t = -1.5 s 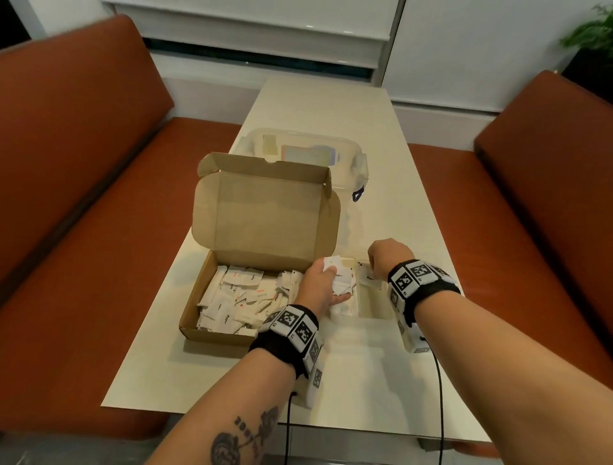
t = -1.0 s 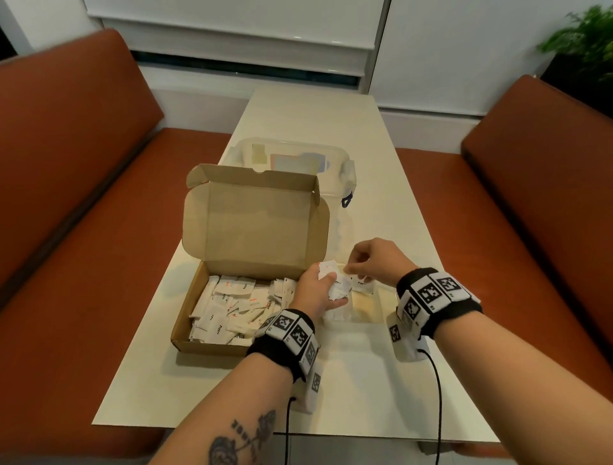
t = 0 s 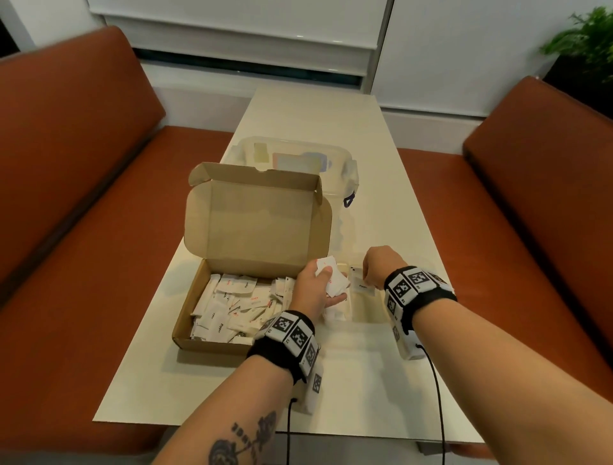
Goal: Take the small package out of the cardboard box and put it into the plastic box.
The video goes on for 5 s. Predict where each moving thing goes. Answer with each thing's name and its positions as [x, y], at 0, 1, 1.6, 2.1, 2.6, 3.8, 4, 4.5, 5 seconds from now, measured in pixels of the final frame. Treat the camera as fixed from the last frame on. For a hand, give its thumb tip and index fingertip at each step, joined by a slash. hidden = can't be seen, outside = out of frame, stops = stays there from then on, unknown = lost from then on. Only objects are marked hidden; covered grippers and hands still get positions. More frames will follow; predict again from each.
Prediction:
small bunch of white packets: [332, 276] [331, 279] [342, 274] [344, 279] [346, 275] [342, 274] [344, 274] [355, 283] [347, 278]
small white packet: hidden hidden [349, 281] [348, 282] [385, 261] [383, 275] stops
small white packet: hidden hidden hidden hidden hidden hidden hidden [362, 284] [393, 274]
left hand: [327, 269]/[330, 262] [328, 271]/[329, 264] [342, 271]/[345, 266] [341, 275]/[344, 267] [343, 272]/[345, 262] [341, 273]/[338, 265] [343, 270]/[340, 264] [357, 280]/[355, 273] [346, 274]/[352, 268]
right hand: [370, 275]/[368, 273] [363, 269]/[362, 268] [354, 287]/[356, 274] [347, 293]/[355, 277] [384, 260]/[386, 263] [400, 266]/[393, 270] [387, 265]/[384, 267] [363, 272]/[361, 268] [395, 266]/[387, 269]

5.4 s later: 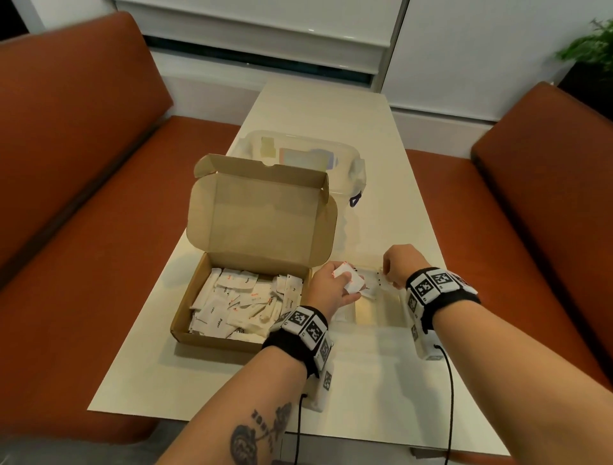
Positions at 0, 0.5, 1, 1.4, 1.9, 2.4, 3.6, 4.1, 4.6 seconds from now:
small bunch of white packets: [350, 278] [351, 278] [355, 280] [358, 282] [348, 276] [349, 277] [358, 279] [394, 284] [390, 287]
left hand: [348, 276]/[352, 267] [352, 280]/[354, 271] [355, 275]/[354, 271] [347, 269]/[355, 269] [342, 270]/[345, 266] [343, 272]/[346, 268] [352, 268]/[353, 270] [315, 275]/[308, 268] [307, 283]/[306, 274]
right hand: [395, 270]/[390, 273] [395, 271]/[387, 274] [367, 273]/[366, 277] [369, 281]/[371, 281] [412, 274]/[410, 278] [405, 275]/[398, 278] [366, 279]/[367, 277] [407, 280]/[401, 282] [410, 276]/[401, 279]

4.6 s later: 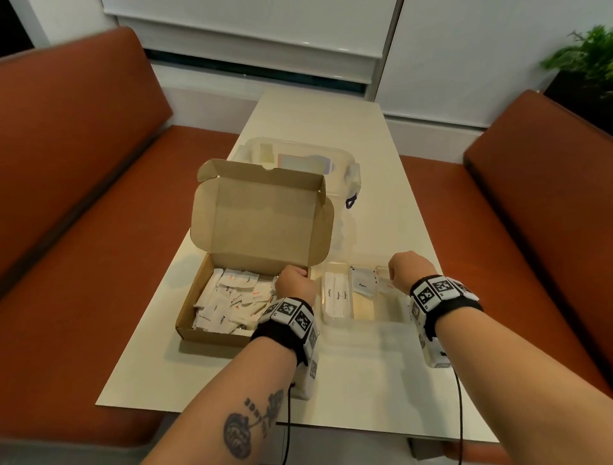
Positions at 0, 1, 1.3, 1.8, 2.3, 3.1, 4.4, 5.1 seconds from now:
bunch of white sachets and sticks: hidden hidden hidden hidden hidden [261, 244] [234, 267] [253, 268]
left hand: [307, 282]/[305, 273] [302, 265]/[297, 272] [255, 259]/[248, 262] [225, 255]/[231, 256] [221, 259]/[229, 260] [250, 226]/[254, 234] [242, 258]/[243, 257] [256, 259]/[264, 256]
right hand: [405, 273]/[396, 277] [332, 258]/[332, 264] [309, 279]/[305, 284] [253, 312]/[250, 282] [253, 315]/[256, 292] [265, 262]/[274, 258] [271, 290]/[277, 285] [273, 259]/[279, 233]

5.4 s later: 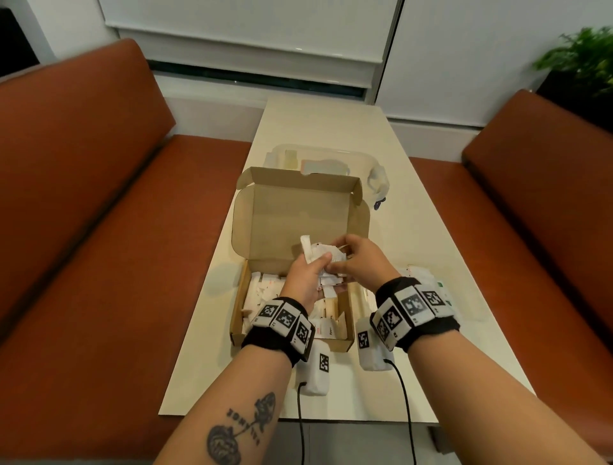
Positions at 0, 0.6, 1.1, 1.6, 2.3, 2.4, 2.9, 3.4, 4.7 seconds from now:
bunch of white sachets and sticks: [323, 257] [402, 274] [427, 280] [414, 275] [395, 268] [395, 269] [390, 274] stops
small white sachet: hidden hidden [440, 284] [455, 263] [424, 303] [419, 303] [420, 305] [420, 307] hidden
left hand: [330, 255]/[330, 250] [412, 270]/[409, 263] [429, 267]/[429, 266] [418, 266]/[421, 265] [405, 267]/[402, 259] [403, 268]/[401, 259] [398, 272]/[393, 265] [398, 273]/[393, 266] [394, 270]/[387, 262]
right hand: [326, 268]/[330, 248] [412, 284]/[418, 267] [430, 293]/[443, 280] [460, 270]/[464, 268] [434, 300]/[422, 288] [429, 300]/[418, 289] [423, 301]/[414, 294] [434, 288]/[439, 290] [426, 304]/[412, 293]

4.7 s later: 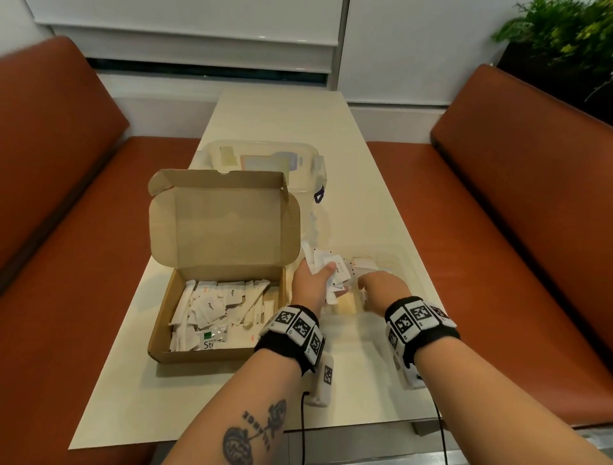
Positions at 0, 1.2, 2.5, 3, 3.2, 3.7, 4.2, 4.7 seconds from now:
bunch of white sachets and sticks: [328, 268] [344, 267] [337, 260] [333, 263] [331, 264] [319, 261] [313, 260] [314, 261]
white and green Stevia packet: hidden [393, 294] [385, 276] stops
small white packet: hidden hidden hidden hidden [374, 254] [354, 246] [337, 269] [343, 256]
left hand: [332, 266]/[327, 258] [346, 260]/[347, 256] [342, 262]/[340, 251] [339, 267]/[336, 253] [336, 267]/[334, 254] [323, 265]/[321, 253] [331, 266]/[322, 257] [330, 266]/[324, 255]
right hand: [370, 297]/[357, 287] [351, 276]/[358, 259] [388, 287]/[390, 284] [393, 280]/[389, 283] [381, 262]/[377, 274] [359, 250]/[356, 248] [341, 270]/[338, 272] [349, 260]/[353, 257]

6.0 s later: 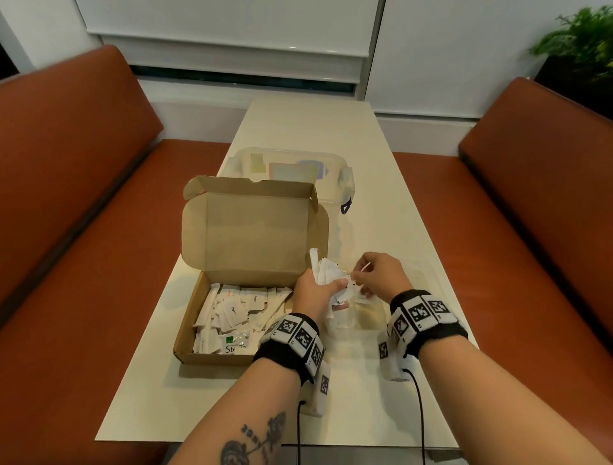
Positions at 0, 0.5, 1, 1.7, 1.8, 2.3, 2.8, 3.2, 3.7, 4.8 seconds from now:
small white packet: [351, 289] [363, 283] [368, 288] [360, 285] [360, 284] [360, 283] [359, 282] [364, 287] [363, 286] hidden
right hand: [355, 274]/[357, 275] [368, 286]/[375, 283] [381, 289]/[380, 282] [369, 290]/[354, 287] [368, 293]/[351, 288] [373, 290]/[364, 288] [365, 286]/[356, 284] [373, 294]/[365, 280] [374, 283]/[369, 281] [348, 282]/[350, 281]

